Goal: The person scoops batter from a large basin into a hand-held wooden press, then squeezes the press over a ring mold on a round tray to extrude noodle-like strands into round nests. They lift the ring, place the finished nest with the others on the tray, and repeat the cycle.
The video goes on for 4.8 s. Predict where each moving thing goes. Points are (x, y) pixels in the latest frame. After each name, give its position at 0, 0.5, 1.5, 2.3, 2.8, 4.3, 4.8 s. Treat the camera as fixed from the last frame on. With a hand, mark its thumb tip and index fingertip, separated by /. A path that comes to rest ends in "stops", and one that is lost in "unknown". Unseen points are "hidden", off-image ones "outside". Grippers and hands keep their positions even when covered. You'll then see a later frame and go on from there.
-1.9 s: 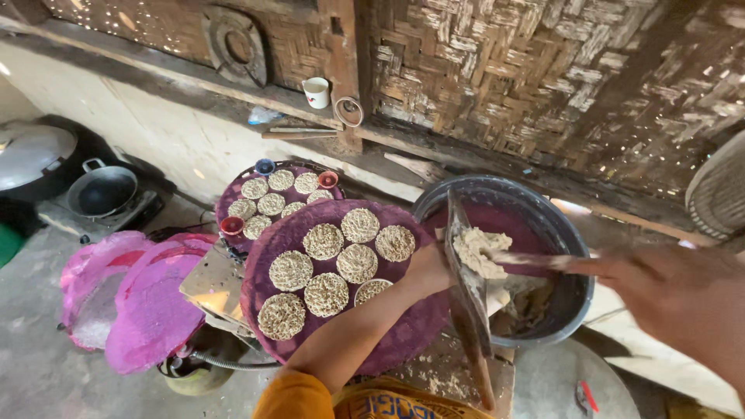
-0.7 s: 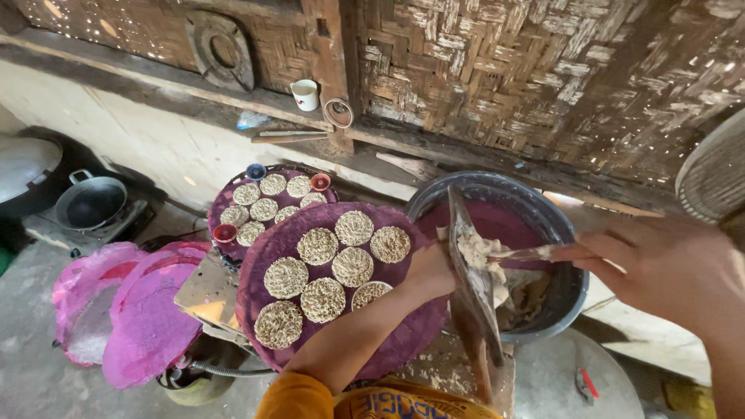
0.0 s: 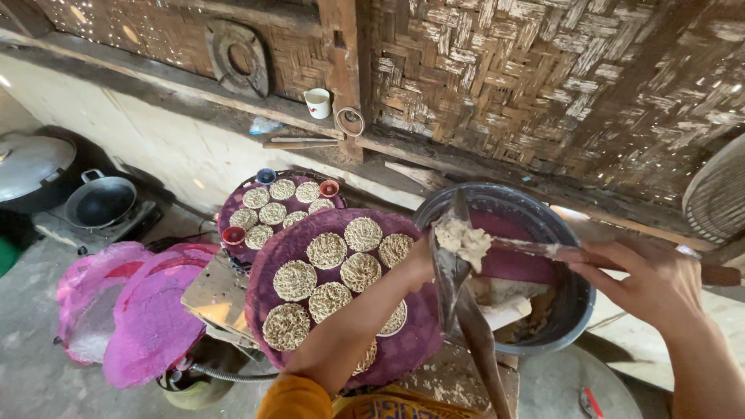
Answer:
wooden dough press: (456, 279) (472, 280) (466, 276) (478, 279) (396, 242) (428, 280) (430, 287)
wooden-handled spatula: (576, 255) (575, 257) (523, 292) (543, 278) (564, 314) hidden hidden
left hand: (466, 253)/(463, 240) (470, 277)/(464, 258) (466, 262)/(460, 247) (470, 263)/(465, 245) (405, 227)/(412, 214) (393, 305)/(403, 249) (333, 189)/(371, 185)
right hand: (581, 264)/(596, 247) (563, 269)/(571, 248) (534, 306)/(539, 293) (532, 284)/(548, 275) (544, 309)/(559, 302) (475, 355)/(441, 311) (484, 317)/(455, 316)

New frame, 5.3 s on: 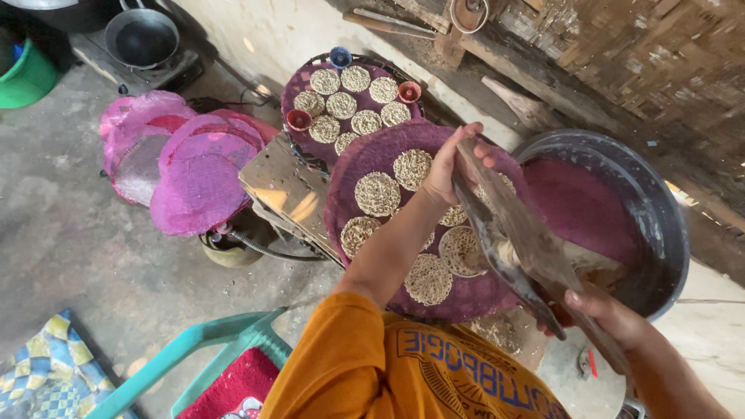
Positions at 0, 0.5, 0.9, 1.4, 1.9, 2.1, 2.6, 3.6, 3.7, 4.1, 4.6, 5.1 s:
wooden dough press: (521, 242) (511, 246) (527, 218) (315, 244) (283, 260) (295, 256) (370, 240) (625, 263) (626, 262) (646, 272) (604, 258) (582, 254)
white ring mold: (464, 251) (464, 251) (464, 251) (456, 253) (508, 232) (508, 237) stops
left hand: (459, 122)/(480, 124) (445, 117)/(473, 128) (488, 229)/(503, 183) (363, 235)/(365, 212) (325, 222)/(350, 210) (330, 241)/(346, 222) (388, 267)/(387, 210) (330, 188)/(324, 185) (326, 191)/(311, 178) (351, 272)/(340, 248) (335, 213)/(327, 180) (330, 217)/(319, 217)
right hand: (568, 291)/(530, 296) (553, 298)/(532, 294) (569, 290)/(542, 239) (480, 252)/(488, 253) (527, 234)/(533, 236) (531, 237)/(536, 235) (539, 248)/(537, 228) (598, 336)/(568, 285) (594, 342)/(567, 293) (608, 355)/(582, 293) (587, 353)/(568, 297) (571, 345)/(556, 291)

